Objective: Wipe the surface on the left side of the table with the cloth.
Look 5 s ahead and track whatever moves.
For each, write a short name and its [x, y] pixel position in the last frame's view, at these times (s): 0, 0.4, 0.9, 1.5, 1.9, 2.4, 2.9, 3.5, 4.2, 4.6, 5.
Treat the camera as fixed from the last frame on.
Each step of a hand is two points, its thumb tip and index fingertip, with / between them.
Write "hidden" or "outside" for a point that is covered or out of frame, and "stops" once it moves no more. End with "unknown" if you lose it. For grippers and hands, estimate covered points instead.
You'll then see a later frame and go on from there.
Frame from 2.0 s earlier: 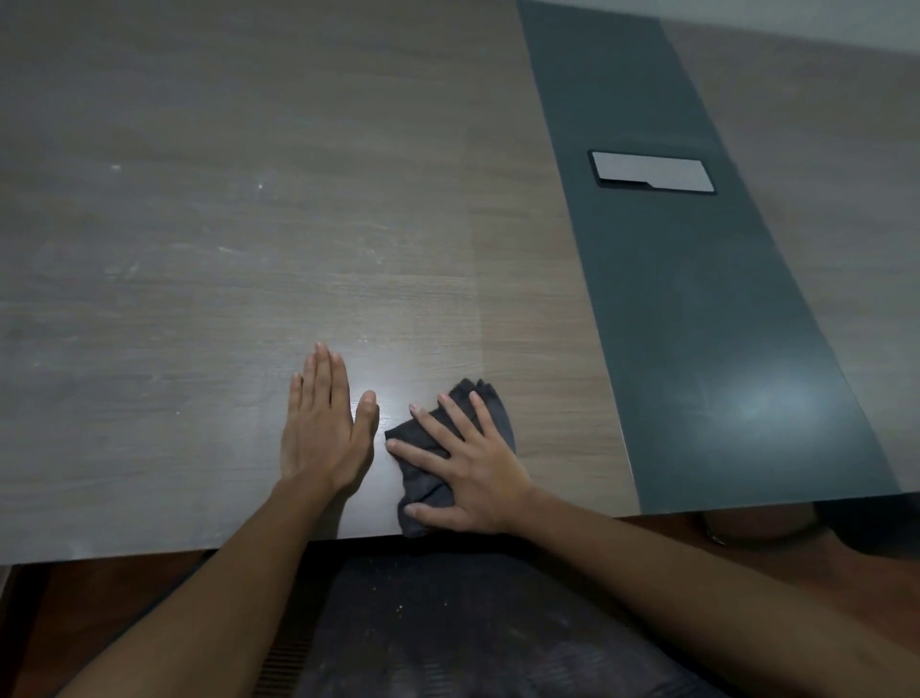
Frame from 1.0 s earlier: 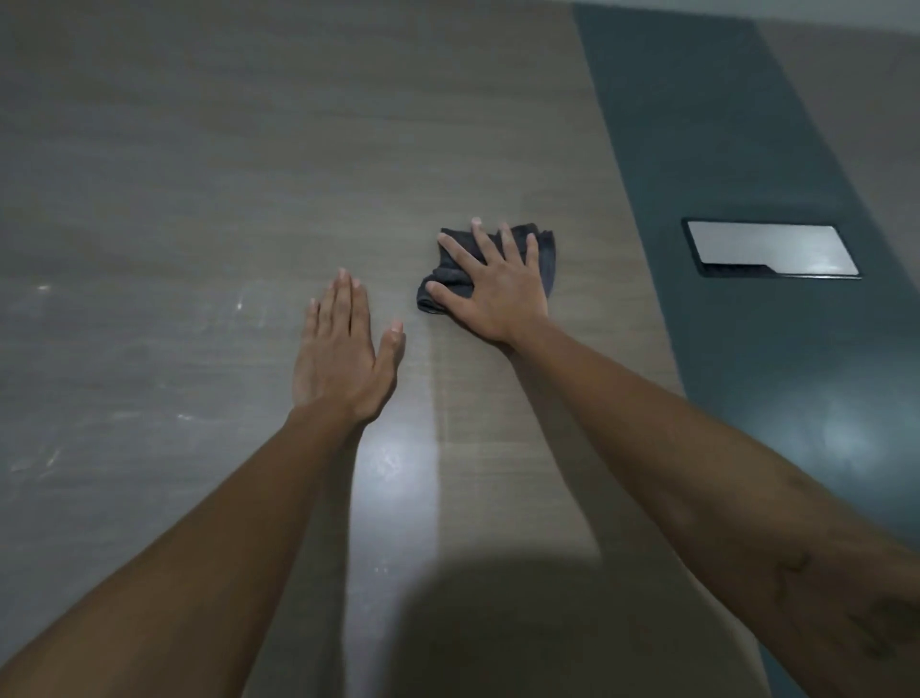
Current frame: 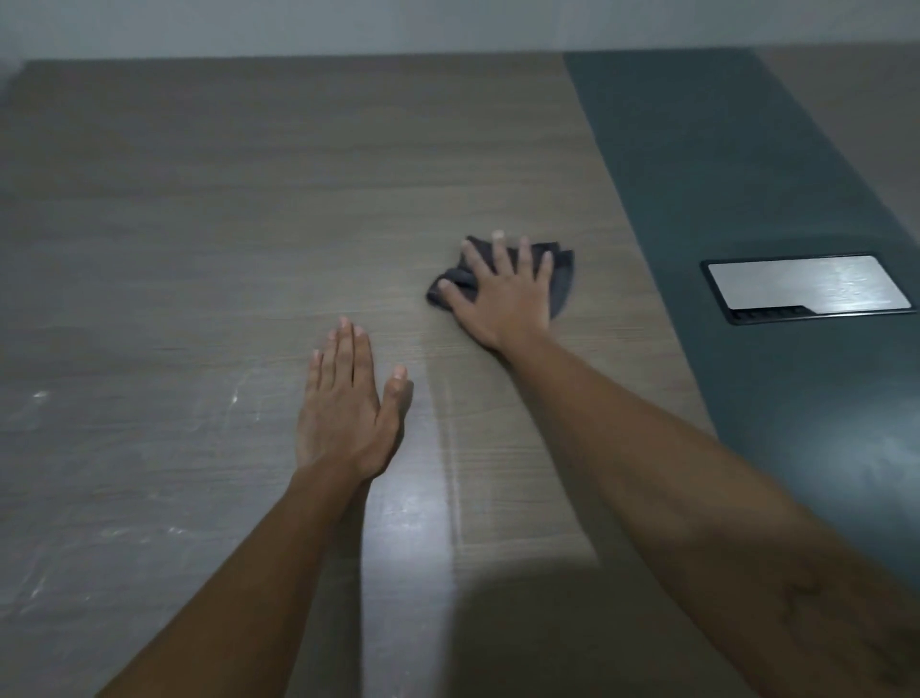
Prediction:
dark gray cloth: [503, 276] [581, 342] [403, 320] [452, 273] [330, 379] [441, 304] [226, 408] [339, 333] [453, 531] outside [363, 510]
left hand: [394, 370]/[352, 327] [294, 344]/[256, 310] [233, 348]/[208, 317] [234, 350]/[207, 316] [224, 349]/[210, 320] [179, 338]/[168, 306] [118, 347]/[109, 319] [120, 344]/[108, 317] [38, 555]/[32, 483] outside outside
right hand: [447, 286]/[471, 250] [521, 363]/[536, 314] [340, 355]/[361, 307] [384, 287]/[409, 245] [272, 434]/[280, 369] [380, 317]/[408, 271] [160, 471]/[177, 401] [262, 365]/[291, 309] [376, 553]/[406, 475] outside/[149, 682] [271, 548]/[310, 465]

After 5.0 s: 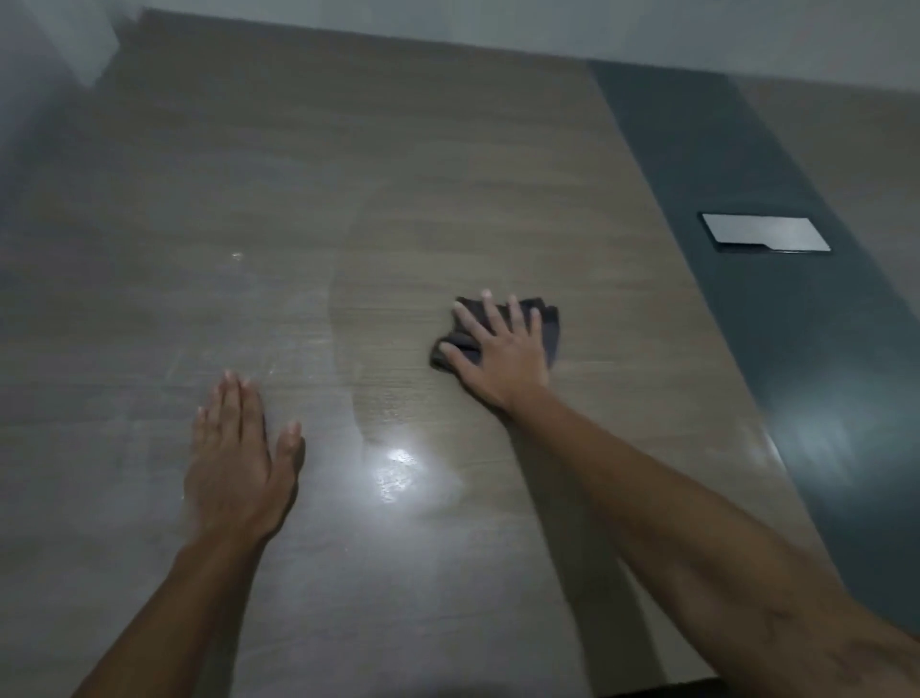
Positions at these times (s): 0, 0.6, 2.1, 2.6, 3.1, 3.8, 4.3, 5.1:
dark gray cloth: [497, 334] [571, 421] [640, 615] [612, 616] [459, 628] [746, 600] [488, 627] [352, 482]
left hand: [287, 421]/[239, 383] [295, 484]/[233, 447] [295, 483]/[229, 449] [291, 484]/[224, 450] [308, 506]/[244, 471] [328, 549]/[267, 500] [307, 554]/[261, 500] [218, 459]/[193, 403]
right hand: [439, 352]/[452, 311] [523, 449]/[515, 395] [641, 675]/[591, 619] [602, 685]/[554, 621] outside/[425, 645] [719, 665]/[676, 578] outside/[410, 630] [285, 498]/[308, 429]

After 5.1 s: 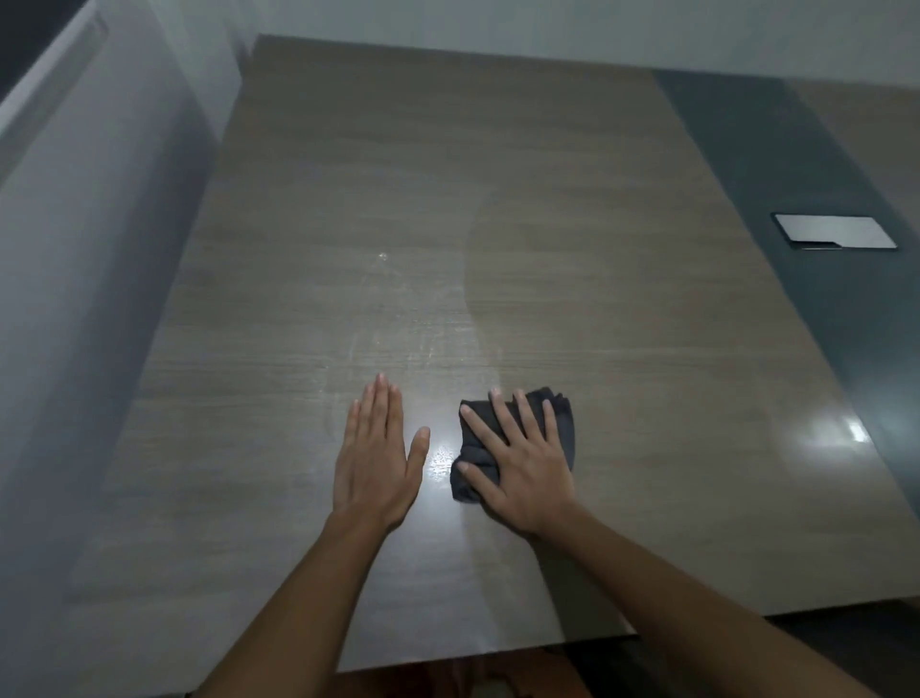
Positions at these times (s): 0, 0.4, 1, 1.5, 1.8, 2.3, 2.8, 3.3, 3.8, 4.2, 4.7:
dark gray cloth: [515, 443] [485, 310] [463, 214] [458, 428] [458, 430] [443, 248] [524, 198] [386, 212] [474, 192] [385, 219] [366, 371]
left hand: [417, 421]/[384, 378] [401, 315]/[373, 282] [399, 273]/[370, 247] [349, 334]/[314, 302] [336, 337]/[304, 302] [337, 262]/[310, 235] [330, 236]/[302, 213] [327, 229]/[299, 211] [323, 224]/[291, 205] [306, 235]/[284, 220] [260, 309]/[229, 275]
right hand: [463, 455]/[469, 401] [443, 315]/[452, 279] [427, 224]/[435, 198] [413, 454]/[414, 399] [410, 442]/[417, 389] [403, 253]/[415, 227] [483, 192]/[502, 176] [351, 223]/[356, 198] [432, 190]/[444, 170] [350, 234]/[353, 208] [324, 398]/[325, 351]

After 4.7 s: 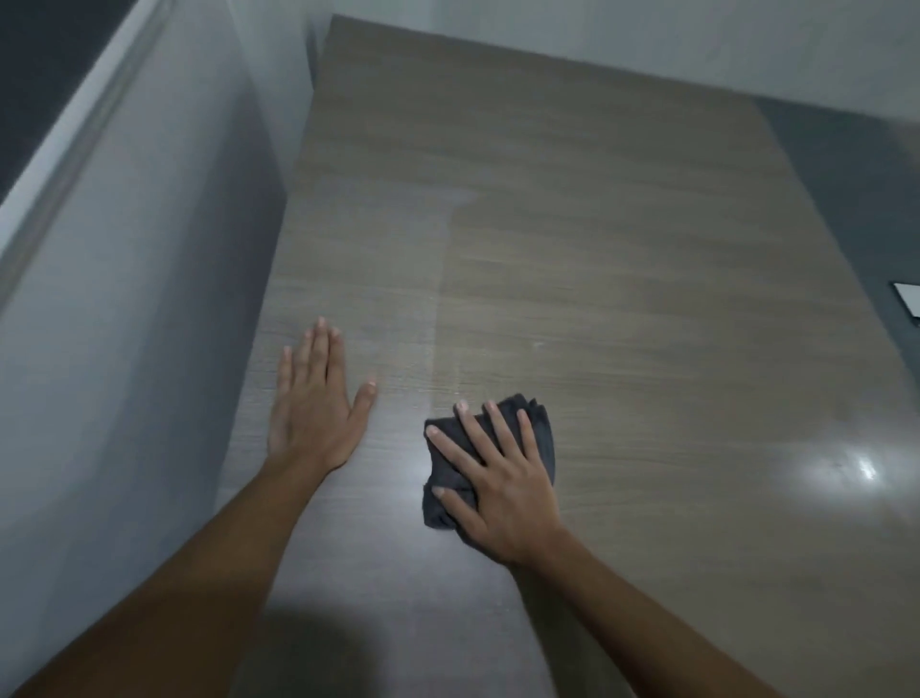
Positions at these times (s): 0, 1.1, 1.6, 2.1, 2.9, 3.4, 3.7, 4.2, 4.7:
dark gray cloth: [489, 461] [436, 230] [422, 463] [417, 283] [412, 258] [323, 262] [377, 224] [300, 255] [357, 442]
left hand: [367, 375]/[326, 327] [352, 311]/[312, 270] [306, 444]/[247, 399] [304, 401]/[246, 368] [308, 394]/[249, 365] [312, 396]/[253, 367] [313, 394]/[252, 363] [307, 386]/[246, 354] [260, 564]/[184, 532]
right hand: [440, 491]/[438, 430] [393, 240]/[399, 210] [374, 495]/[369, 434] [374, 287]/[378, 251] [365, 268]/[363, 234] [284, 286]/[272, 252] [333, 233]/[332, 201] [253, 275]/[252, 242] [318, 484]/[303, 432]

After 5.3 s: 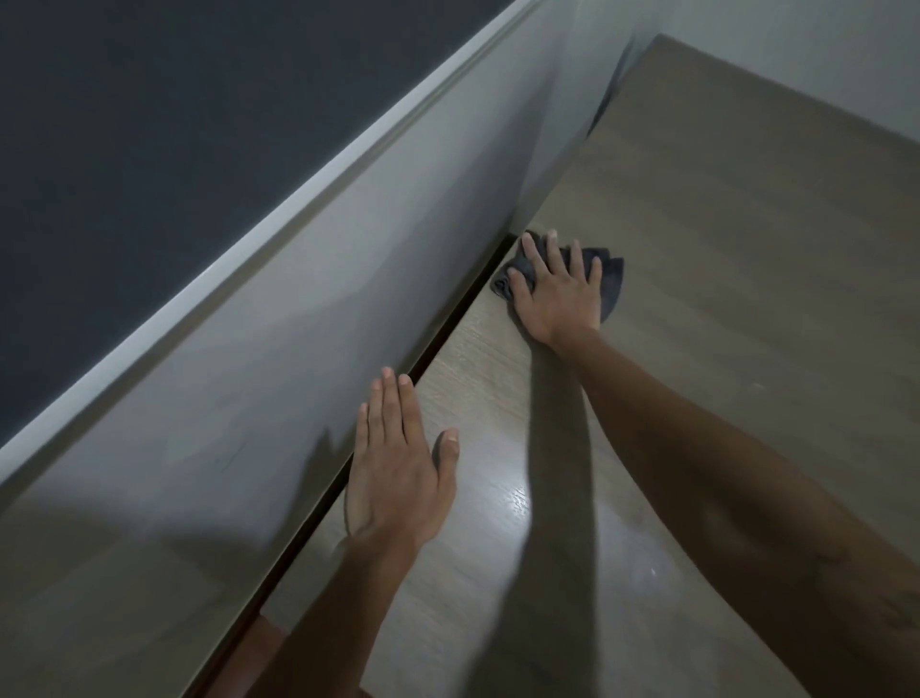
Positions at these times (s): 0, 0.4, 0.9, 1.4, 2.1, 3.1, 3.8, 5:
dark gray cloth: [561, 276] [512, 415] [508, 335] [594, 448] [498, 401] [559, 551] outside outside
left hand: [447, 427]/[395, 378] [428, 439]/[373, 391] [412, 456]/[354, 409] [398, 479]/[328, 443] [411, 552]/[327, 521] [424, 571]/[341, 538] [422, 575]/[346, 538] [411, 579]/[349, 536]
right hand: [513, 274]/[527, 240] [470, 444]/[466, 388] [462, 346]/[466, 304] [564, 489]/[542, 435] [455, 431]/[441, 379] [518, 602]/[491, 530] outside outside

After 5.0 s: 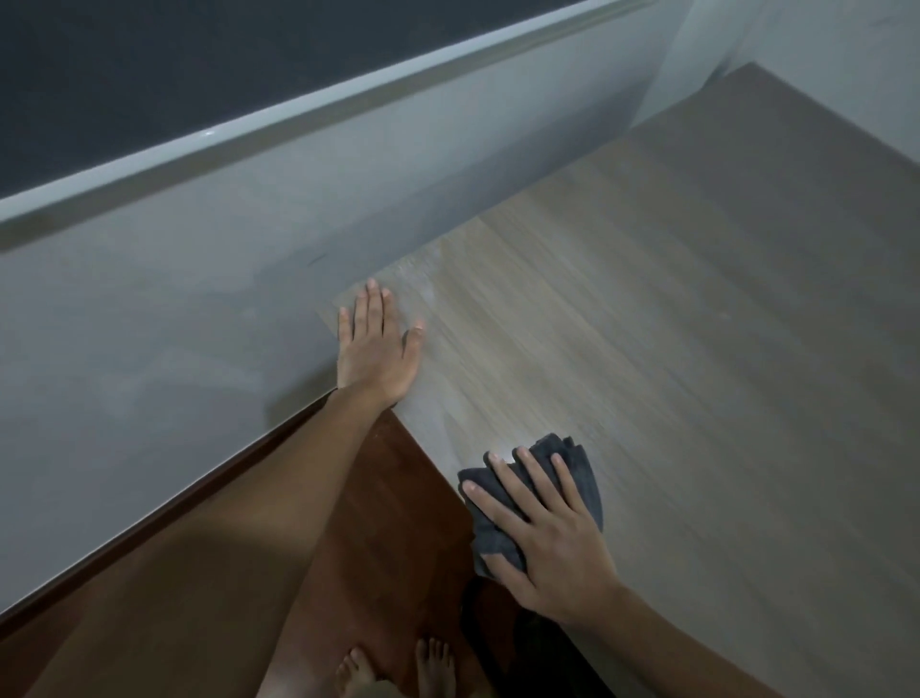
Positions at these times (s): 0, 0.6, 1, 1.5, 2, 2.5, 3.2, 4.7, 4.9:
dark gray cloth: [532, 504] [451, 400] [424, 374] [415, 322] [413, 292] [443, 275] [478, 432] [540, 219] [487, 250]
left hand: [411, 323]/[380, 289] [450, 264]/[458, 235] [486, 241]/[513, 220] [524, 221]/[550, 203] [541, 214]/[570, 199] [543, 214]/[571, 195] [545, 213]/[568, 194] [606, 179]/[629, 162] [612, 174]/[634, 156]
right hand: [484, 540]/[472, 475] [397, 418]/[410, 365] [364, 371]/[402, 328] [368, 293]/[422, 278] [364, 275]/[418, 254] [407, 257]/[457, 237] [461, 405]/[510, 401] [498, 202]/[543, 186] [443, 231]/[485, 208]

